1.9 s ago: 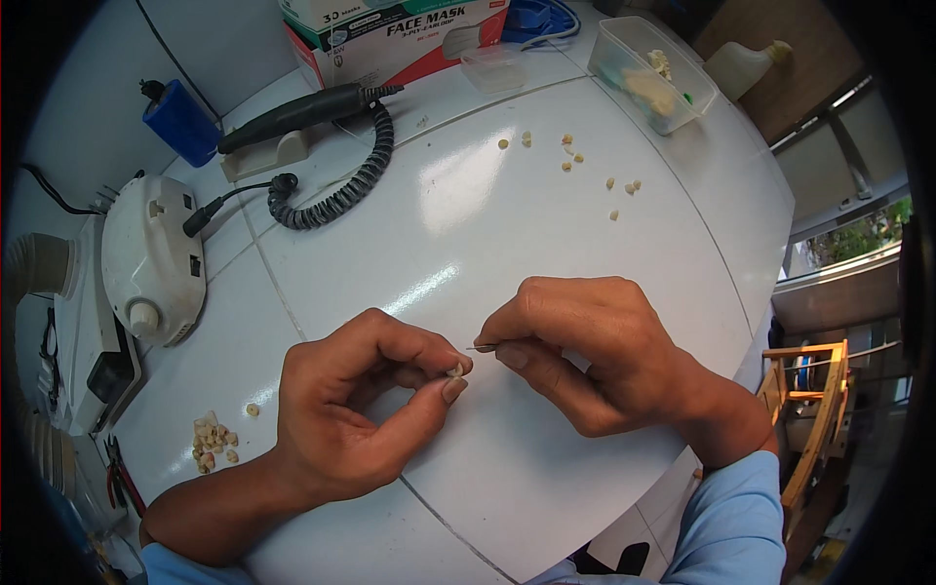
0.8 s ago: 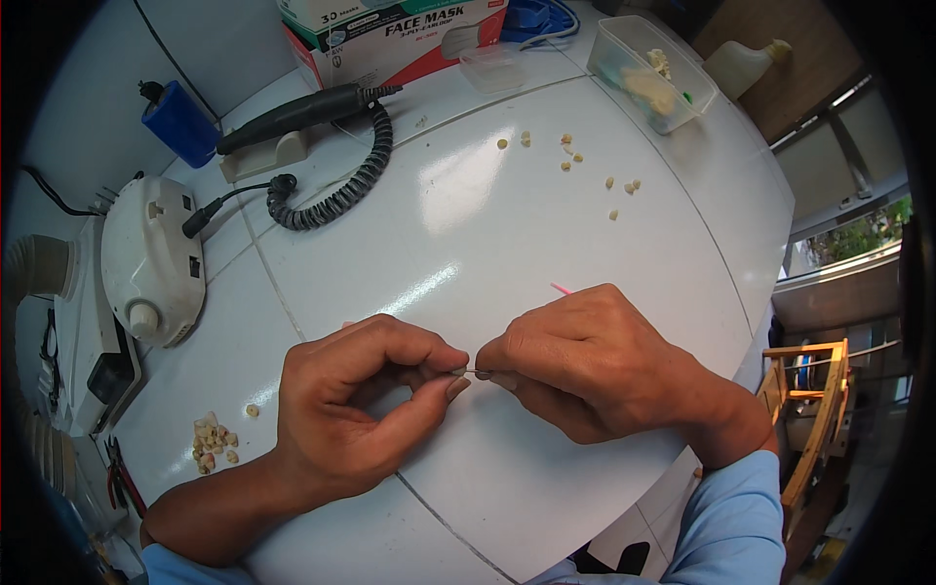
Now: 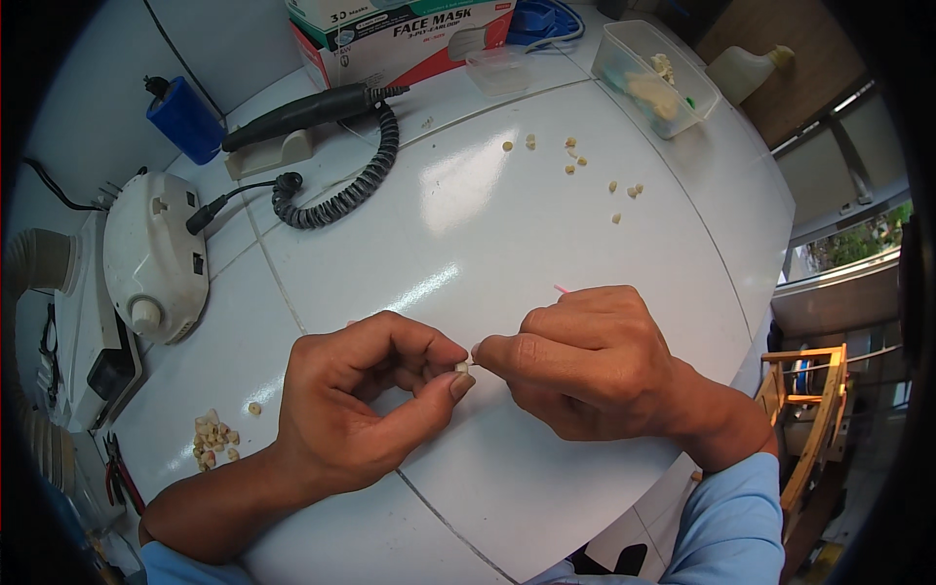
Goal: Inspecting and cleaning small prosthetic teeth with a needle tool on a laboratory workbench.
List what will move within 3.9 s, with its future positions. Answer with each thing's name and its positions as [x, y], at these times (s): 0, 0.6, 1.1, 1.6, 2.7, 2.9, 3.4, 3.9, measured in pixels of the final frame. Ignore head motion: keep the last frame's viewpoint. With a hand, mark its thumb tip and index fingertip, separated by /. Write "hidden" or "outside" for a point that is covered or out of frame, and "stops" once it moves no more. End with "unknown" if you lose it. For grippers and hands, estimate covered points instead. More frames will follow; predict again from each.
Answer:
thin metal needle tool: [474, 363] [503, 327] [542, 276] [542, 266] [486, 353] [487, 355] [485, 368] [482, 381]
small ivory prosthetic tooth: [462, 367] [451, 356] [450, 357] [452, 356] [460, 353] [460, 355] [468, 373] [472, 383]
left hand: [452, 385]/[451, 359] [442, 372]/[450, 340] [443, 374]/[441, 345] [445, 372]/[444, 343] [448, 369]/[444, 344] [450, 377]/[445, 348] [455, 393]/[457, 365] [453, 396]/[462, 380]
right hand: [518, 363]/[505, 360] [525, 333]/[514, 336] [549, 265]/[528, 294] [555, 254]/[527, 275] [516, 357]/[514, 351] [515, 359]/[512, 353] [505, 370]/[506, 364] [512, 383]/[493, 375]

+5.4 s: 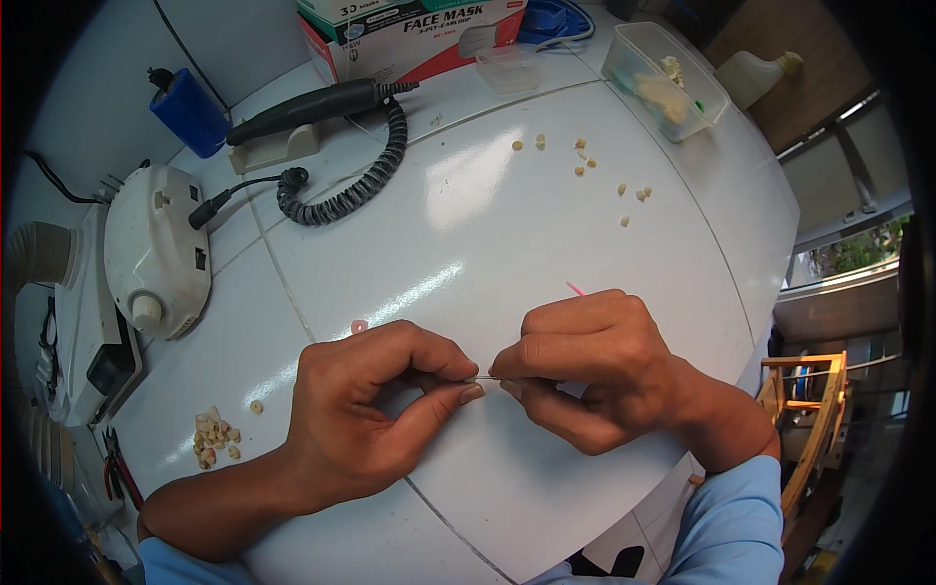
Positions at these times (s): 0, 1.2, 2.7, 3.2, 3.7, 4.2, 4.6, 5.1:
thin metal needle tool: [488, 377] [488, 371] [539, 235] [526, 291] [500, 349] [496, 353] [493, 359] [493, 361]
small ivory prosthetic tooth: [471, 380] [466, 376] [467, 338] [480, 339] [478, 352] [475, 355] [474, 361] [477, 367]
left hand: [453, 395]/[459, 374] [458, 388]/[455, 371] [464, 353]/[461, 330] [473, 356]/[472, 330] [472, 368]/[472, 341] [468, 375]/[472, 344] [467, 376]/[464, 351] [465, 379]/[466, 356]
right hand: [531, 378]/[525, 378] [530, 384]/[516, 383] [559, 248]/[558, 253] [544, 293]/[543, 295] [513, 350]/[505, 348] [512, 358]/[512, 353] stops

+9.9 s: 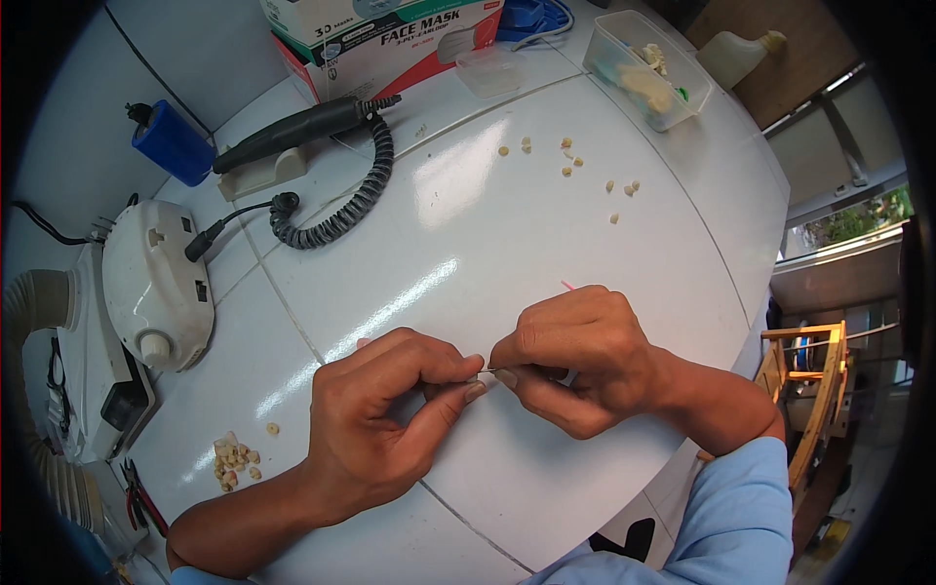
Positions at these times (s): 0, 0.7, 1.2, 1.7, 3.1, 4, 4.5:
thin metal needle tool: [490, 371] [513, 356] [492, 363] [492, 352] [486, 362] stops
small ivory prosthetic tooth: [475, 377] [464, 366] [454, 363] [452, 355] [466, 369] [470, 374] [464, 379]
left hand: [467, 389]/[466, 372] [457, 383]/[453, 352] [445, 371]/[453, 350] [438, 359]/[446, 341] [458, 381]/[462, 360] [461, 387]/[465, 367] [453, 389]/[463, 372]
right hand: [523, 377]/[503, 377] [533, 360]/[539, 361] [529, 359]/[519, 358] [510, 363]/[506, 353] [511, 362]/[514, 357] [512, 366]/[507, 364] [508, 363]/[515, 358]

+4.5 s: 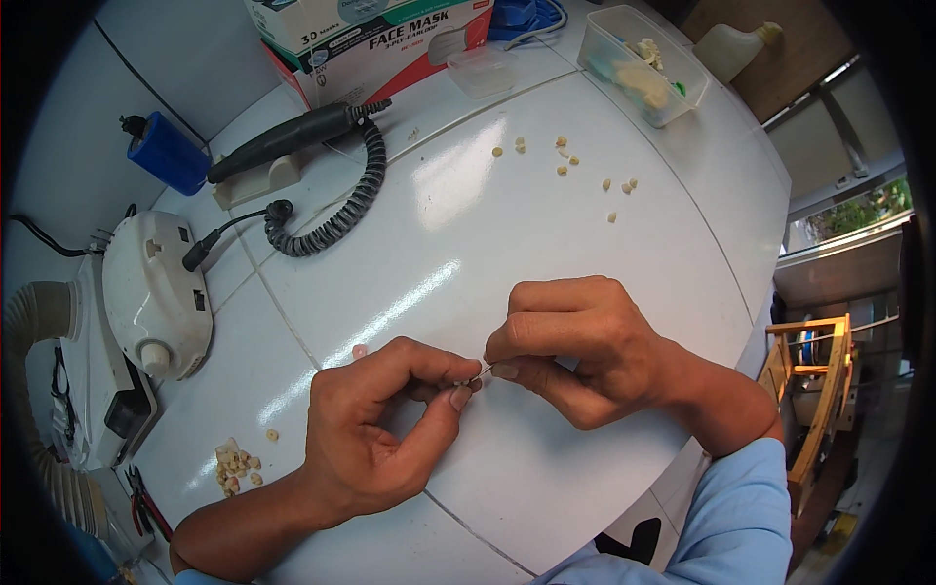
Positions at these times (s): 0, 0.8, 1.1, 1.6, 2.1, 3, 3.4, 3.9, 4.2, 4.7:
thin metal needle tool: [484, 371] [481, 378] [482, 373] [504, 312] [493, 328] [488, 375] stops
small ivory prosthetic tooth: [462, 383] [468, 388] [467, 386] [461, 373] [443, 355] [459, 378] [462, 382] [465, 384] [460, 381] [466, 386]
left hand: [452, 394]/[461, 376] [449, 398]/[454, 385] [449, 397]/[454, 385] [455, 386]/[447, 366] [444, 368]/[445, 347] [460, 395]/[450, 361] [466, 394]/[452, 347] [467, 394]/[452, 348] [462, 392]/[450, 346] [468, 395]/[455, 353]
right hand: [506, 367]/[513, 362] [508, 373]/[499, 368] [501, 372]/[510, 366] [517, 315]/[513, 311] [500, 353]/[505, 338] [510, 385]/[510, 374] [508, 388]/[513, 381] [514, 377]/[506, 379] stops

